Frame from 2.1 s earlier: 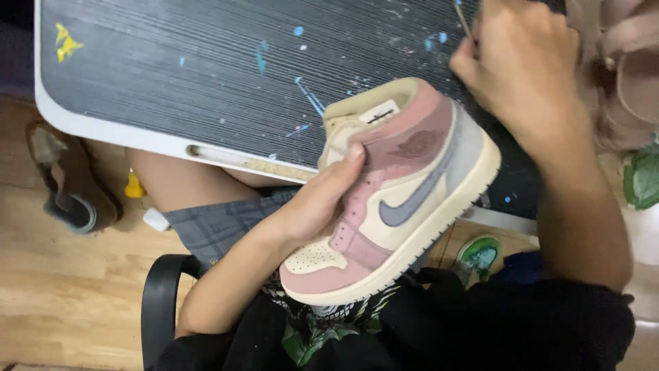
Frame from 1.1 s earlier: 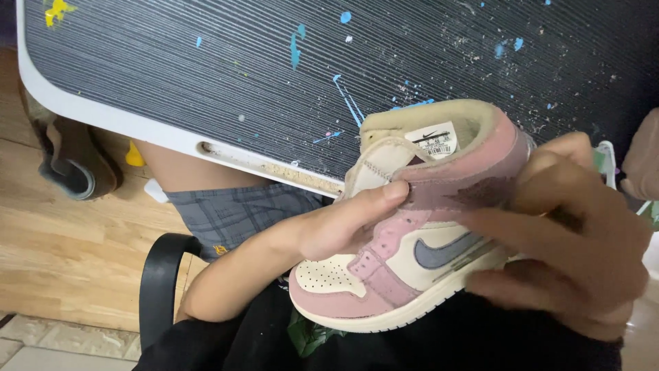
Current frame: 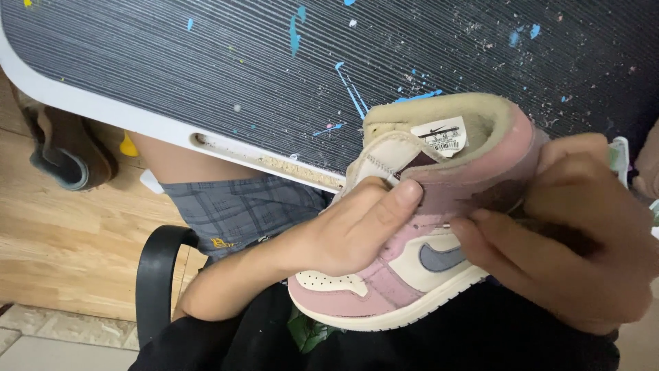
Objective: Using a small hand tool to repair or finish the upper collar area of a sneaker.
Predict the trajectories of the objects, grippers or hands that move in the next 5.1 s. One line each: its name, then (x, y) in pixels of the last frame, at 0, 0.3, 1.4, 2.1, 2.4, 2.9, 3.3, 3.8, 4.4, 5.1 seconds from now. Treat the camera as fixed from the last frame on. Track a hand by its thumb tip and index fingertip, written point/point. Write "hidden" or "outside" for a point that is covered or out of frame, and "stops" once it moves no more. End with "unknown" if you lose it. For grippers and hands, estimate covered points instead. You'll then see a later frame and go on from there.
right hand: (455, 205)/(479, 215) (455, 203)/(481, 216) (452, 202)/(483, 218) (451, 213)/(478, 212) (456, 214)/(483, 211) (452, 212)/(481, 218) (457, 208)/(487, 215) (460, 209)/(490, 216) (466, 218)/(489, 214) (455, 216)/(488, 220)

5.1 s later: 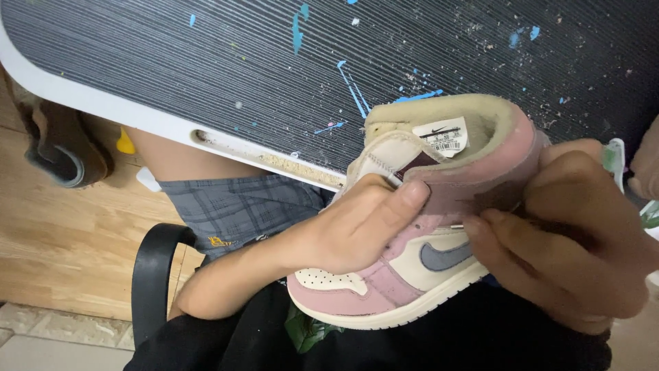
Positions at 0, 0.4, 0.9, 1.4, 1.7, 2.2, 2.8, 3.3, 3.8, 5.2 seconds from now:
thin metal hand tool: (461, 226) (456, 220) (456, 229) (457, 229) (452, 225) (450, 219) (453, 215) (445, 221) (448, 227) (441, 225)
left hand: (413, 187)/(381, 254) (415, 187)/(386, 260) (415, 186)/(377, 252) (414, 186)/(382, 254) (415, 183)/(387, 261) (415, 183)/(389, 259) (414, 183)/(390, 257) (410, 187)/(391, 262) (415, 185)/(385, 256) (417, 180)/(382, 253)
right hand: (458, 216)/(492, 219) (454, 209)/(488, 217) (459, 209)/(488, 215) (459, 217)/(490, 214) (462, 214)/(471, 226) (452, 202)/(480, 219) (450, 200)/(482, 209) (443, 204)/(467, 223) (454, 217)/(472, 222) (440, 204)/(463, 225)

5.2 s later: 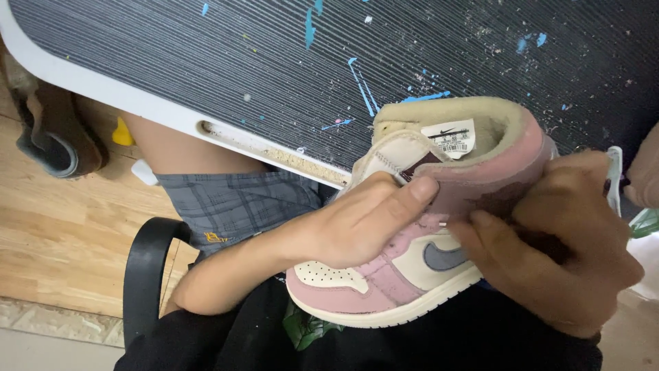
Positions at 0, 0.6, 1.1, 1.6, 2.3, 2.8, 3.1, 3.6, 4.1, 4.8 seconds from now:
thin metal hand tool: (447, 224) (449, 219) (452, 224) (462, 222) (465, 222) (466, 222) (465, 219) (467, 221) (456, 220) (455, 229)
left hand: (425, 178)/(385, 252) (426, 179)/(385, 252) (425, 179)/(405, 254) (427, 178)/(391, 254) (425, 178)/(373, 229) (426, 176)/(382, 254) (424, 177)/(388, 254) (423, 179)/(380, 248) (422, 180)/(372, 237) (422, 183)/(370, 231)
right hand: (446, 203)/(469, 224) (445, 197)/(474, 224) (457, 206)/(477, 221) (473, 223)/(490, 217) (476, 212)/(492, 217) (475, 227)/(493, 217) (472, 210)/(498, 215) (471, 209)/(498, 213) (457, 212)/(481, 217) (457, 207)/(476, 221)

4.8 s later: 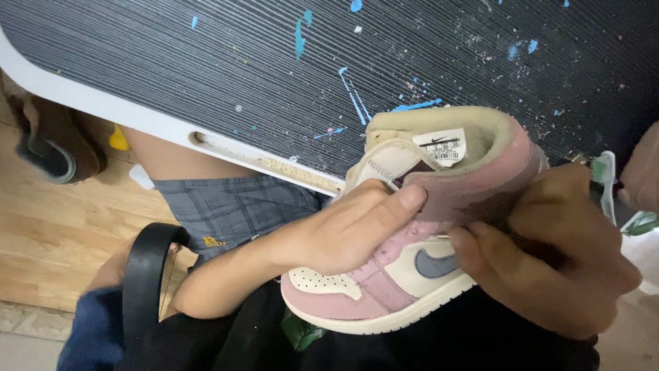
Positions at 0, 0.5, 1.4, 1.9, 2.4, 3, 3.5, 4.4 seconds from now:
pink and cream high-top sneaker: (422, 224) (421, 223) (419, 222) (419, 223) (421, 224) (421, 223) (424, 231) (428, 244)
thin metal hand tool: (447, 236) (443, 233) (442, 230) (447, 232) (455, 230) (456, 230) (487, 222) (501, 215)
left hand: (414, 191)/(363, 237) (413, 190)/(371, 253) (413, 189)/(377, 256) (412, 189)/(381, 263) (415, 189)/(379, 261) (414, 188)/(371, 252) (438, 247)/(457, 222) (376, 223)/(381, 206)
right hand: (449, 214)/(467, 228) (443, 208)/(471, 228) (446, 211)/(477, 232) (455, 224)/(482, 230) (477, 239)/(481, 228) (460, 213)/(486, 223) (499, 202)/(527, 212) (518, 189)/(541, 200)

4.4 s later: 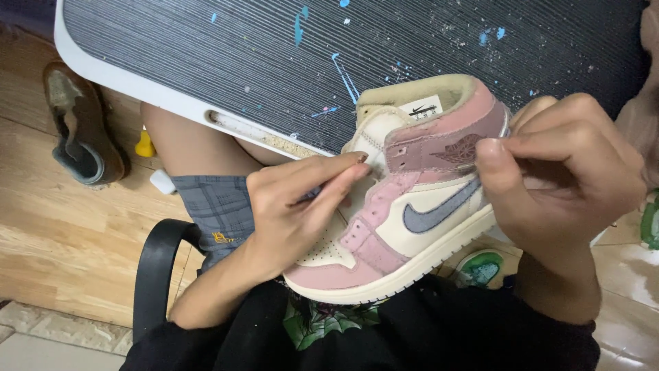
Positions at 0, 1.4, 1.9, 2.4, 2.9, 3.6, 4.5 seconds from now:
pink and cream high-top sneaker: (407, 193) (407, 194) (406, 194) (404, 194) (403, 199) (403, 207) (409, 213)
left hand: (360, 173)/(365, 161) (376, 181)/(378, 174) (395, 193)/(363, 218) (393, 197)/(368, 221) (414, 214)/(364, 212) (400, 235)/(378, 197) (371, 247)/(384, 235)
right hand: (481, 137)/(505, 149) (477, 136)/(498, 145) (474, 141)/(495, 150) (471, 141)/(493, 154) (471, 143)/(492, 153) (473, 130)/(493, 144) (475, 129)/(494, 141)

